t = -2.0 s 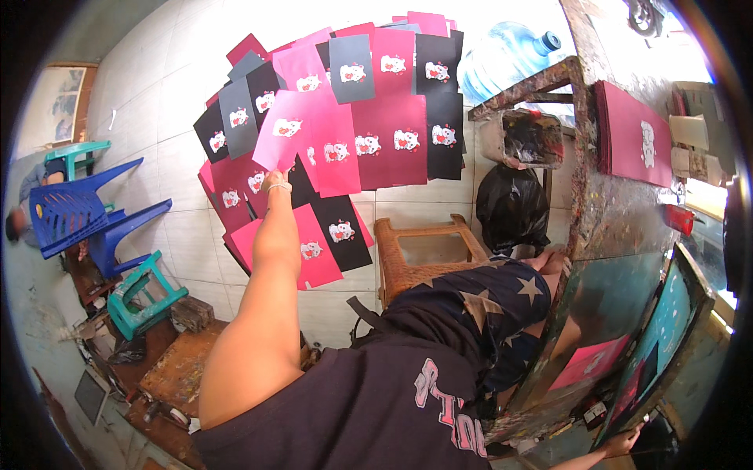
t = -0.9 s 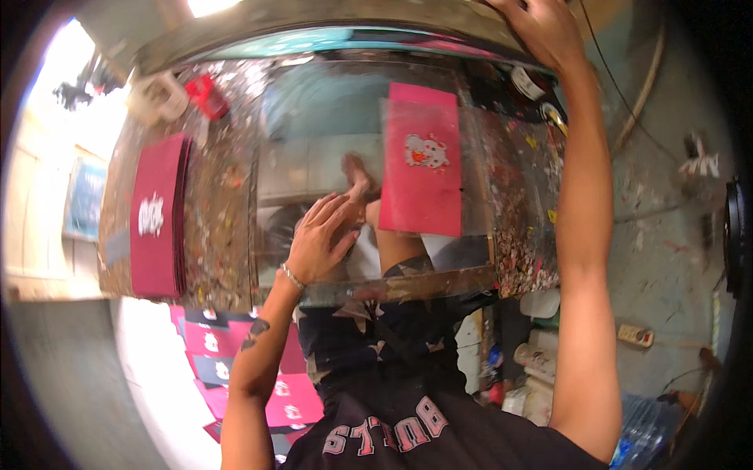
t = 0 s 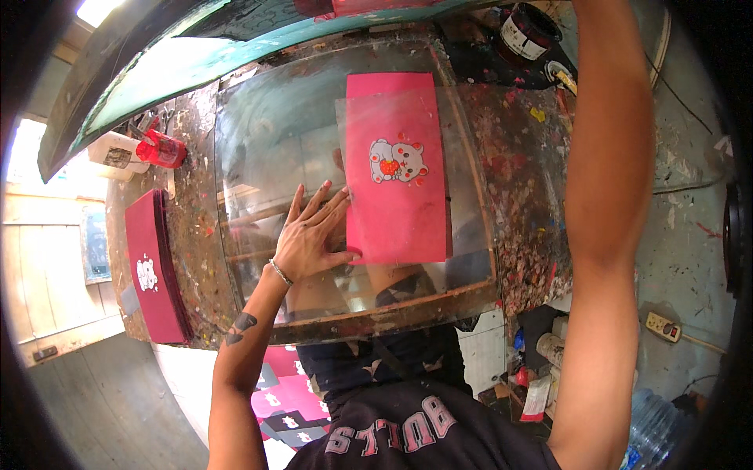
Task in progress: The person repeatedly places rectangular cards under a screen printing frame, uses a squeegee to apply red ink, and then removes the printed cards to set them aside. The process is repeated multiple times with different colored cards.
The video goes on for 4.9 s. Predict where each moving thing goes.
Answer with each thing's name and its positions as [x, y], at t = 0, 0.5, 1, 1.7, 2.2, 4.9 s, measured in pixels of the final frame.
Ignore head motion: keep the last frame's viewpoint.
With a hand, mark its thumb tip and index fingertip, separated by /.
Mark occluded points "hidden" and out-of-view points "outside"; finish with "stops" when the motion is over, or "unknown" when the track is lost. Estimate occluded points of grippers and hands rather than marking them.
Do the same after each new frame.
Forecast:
pink card with cat print: [395, 166] [396, 165] [386, 275] [386, 275] [386, 275] [296, 389]
wooden screen printing frame: hidden hidden [222, 43] [318, 154] [328, 156] hidden
wooden squeegee: hidden hidden hidden [425, 201] [410, 196] hidden

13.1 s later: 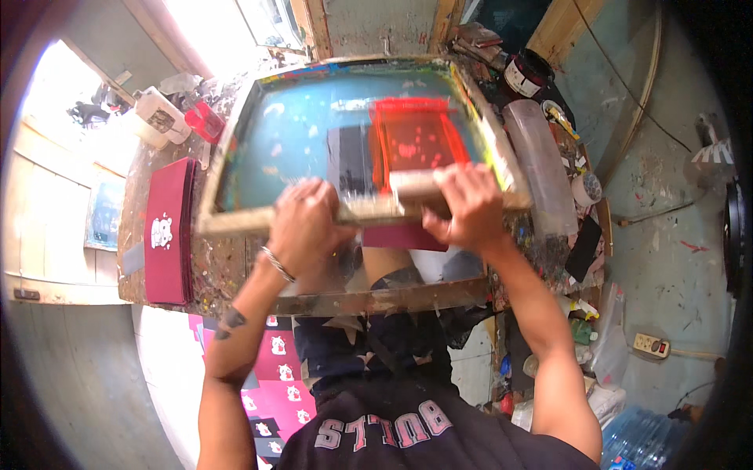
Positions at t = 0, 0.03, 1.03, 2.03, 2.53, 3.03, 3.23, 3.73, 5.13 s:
maroon card with cat print: [400, 236] [400, 236] [400, 236] [400, 236] [400, 236] [400, 236] [400, 236] [400, 236] [330, 273]
wooden screen printing frame: [356, 139] [359, 144] [360, 147] [360, 152] [361, 148] [360, 147] [357, 148] [358, 150] [377, 34]
wooden squeegee: [433, 187] [434, 196] [425, 126] [442, 182] [434, 132] [422, 109] [424, 136] [424, 180] outside
left hand: [352, 224]/[329, 202] [355, 230]/[333, 209] [360, 245]/[347, 226] [360, 243]/[346, 226] [359, 244]/[346, 229] [360, 246]/[346, 229] [358, 246]/[344, 230] [359, 244]/[344, 229] [294, 328]/[299, 334]
right hand: [422, 198]/[443, 171] [425, 208]/[440, 182] [439, 130]/[420, 118] [461, 184]/[439, 168] [445, 136]/[432, 125] [433, 115]/[417, 102] [434, 131]/[419, 120] [435, 181]/[423, 165] outside

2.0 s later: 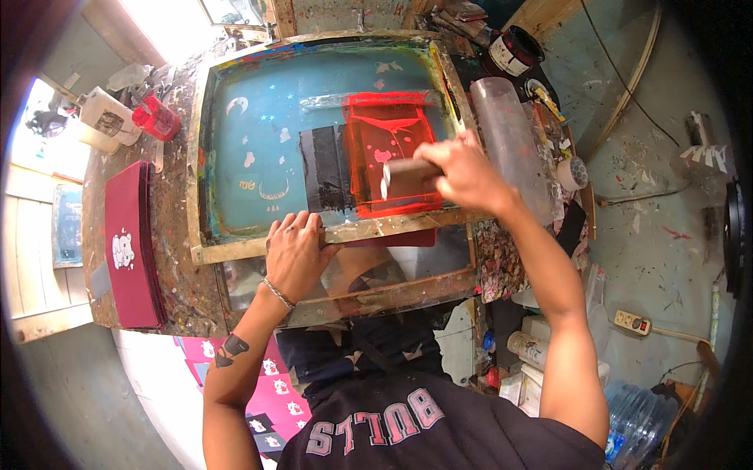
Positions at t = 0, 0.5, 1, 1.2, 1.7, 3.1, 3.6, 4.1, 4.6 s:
maroon card with cat print: [397, 240] [397, 240] [397, 240] [397, 240] [397, 240] [303, 280] [277, 396] [313, 451] [294, 440]
wooden screen printing frame: [326, 143] [327, 138] [325, 137] [323, 139] [323, 141] [347, 6] [333, 18] [322, 28] [361, 29]
wooden squeegee: [421, 173] [409, 116] [394, 89] [397, 120] [400, 171] outside outside [481, 17] [479, 4]
left hand: [334, 246]/[317, 229] [333, 247]/[317, 232] [333, 249]/[317, 232] [332, 249]/[315, 233] [332, 248]/[315, 233] [273, 340]/[279, 344] [292, 430]/[291, 430] [338, 447]/[341, 453] [307, 410]/[311, 413]
right hand: [443, 175]/[417, 158] [423, 120]/[407, 108] [407, 96]/[389, 81] [409, 115]/[392, 102] [413, 171]/[399, 155] outside unknown

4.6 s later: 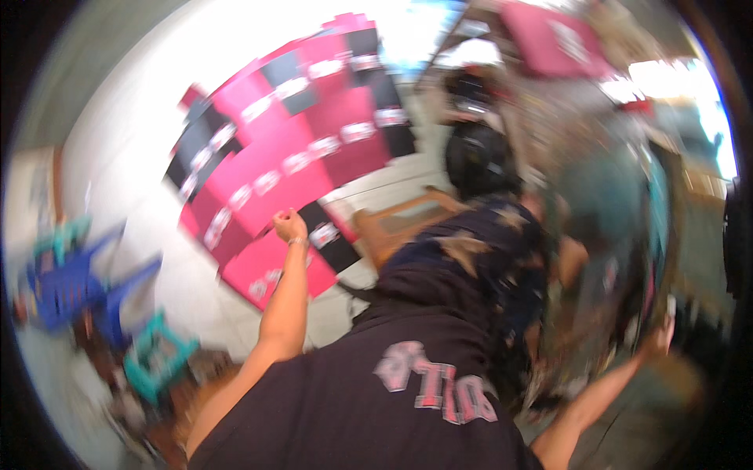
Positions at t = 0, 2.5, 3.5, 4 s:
wooden screen printing frame: [659, 253] [693, 247] [619, 240] [618, 238]
wooden squeegee: [669, 317] hidden [603, 288] [628, 270]
left hand: [294, 208]/[288, 212] [612, 309]/[609, 292] [571, 243]/[583, 237] [569, 243]/[583, 238]
right hand: [664, 323]/[666, 317] [708, 306]/[693, 323] [600, 302]/[605, 288] [627, 280]/[632, 267]

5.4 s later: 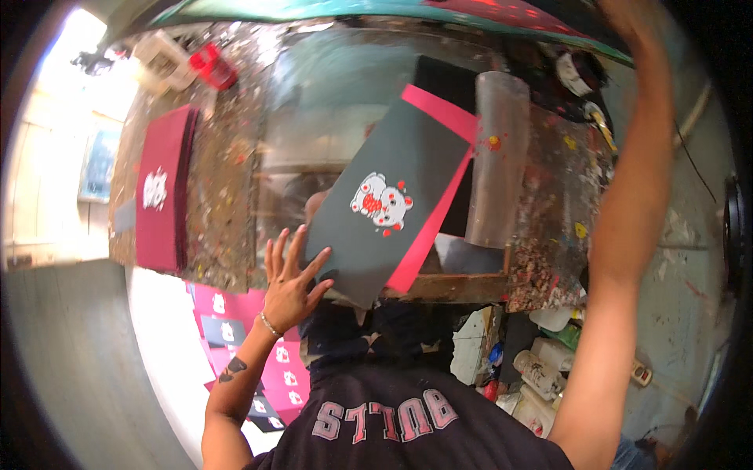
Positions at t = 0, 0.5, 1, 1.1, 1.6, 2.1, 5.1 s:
gray card with cat print: [382, 200] [315, 244] [277, 352] [283, 365] [304, 419] [326, 430] hidden
pink card with cat print: [438, 200] [438, 200] [438, 200] [438, 200] [438, 200] [438, 200] [446, 146]
wooden screen printing frame: [376, 9] outside outside outside outside [406, 12] outside
left hand: [329, 279]/[323, 249] [254, 298]/[256, 292] [289, 401]/[291, 399] [299, 402]/[300, 401] [322, 426]/[326, 430] [377, 399]/[387, 402] [404, 199]/[400, 152]

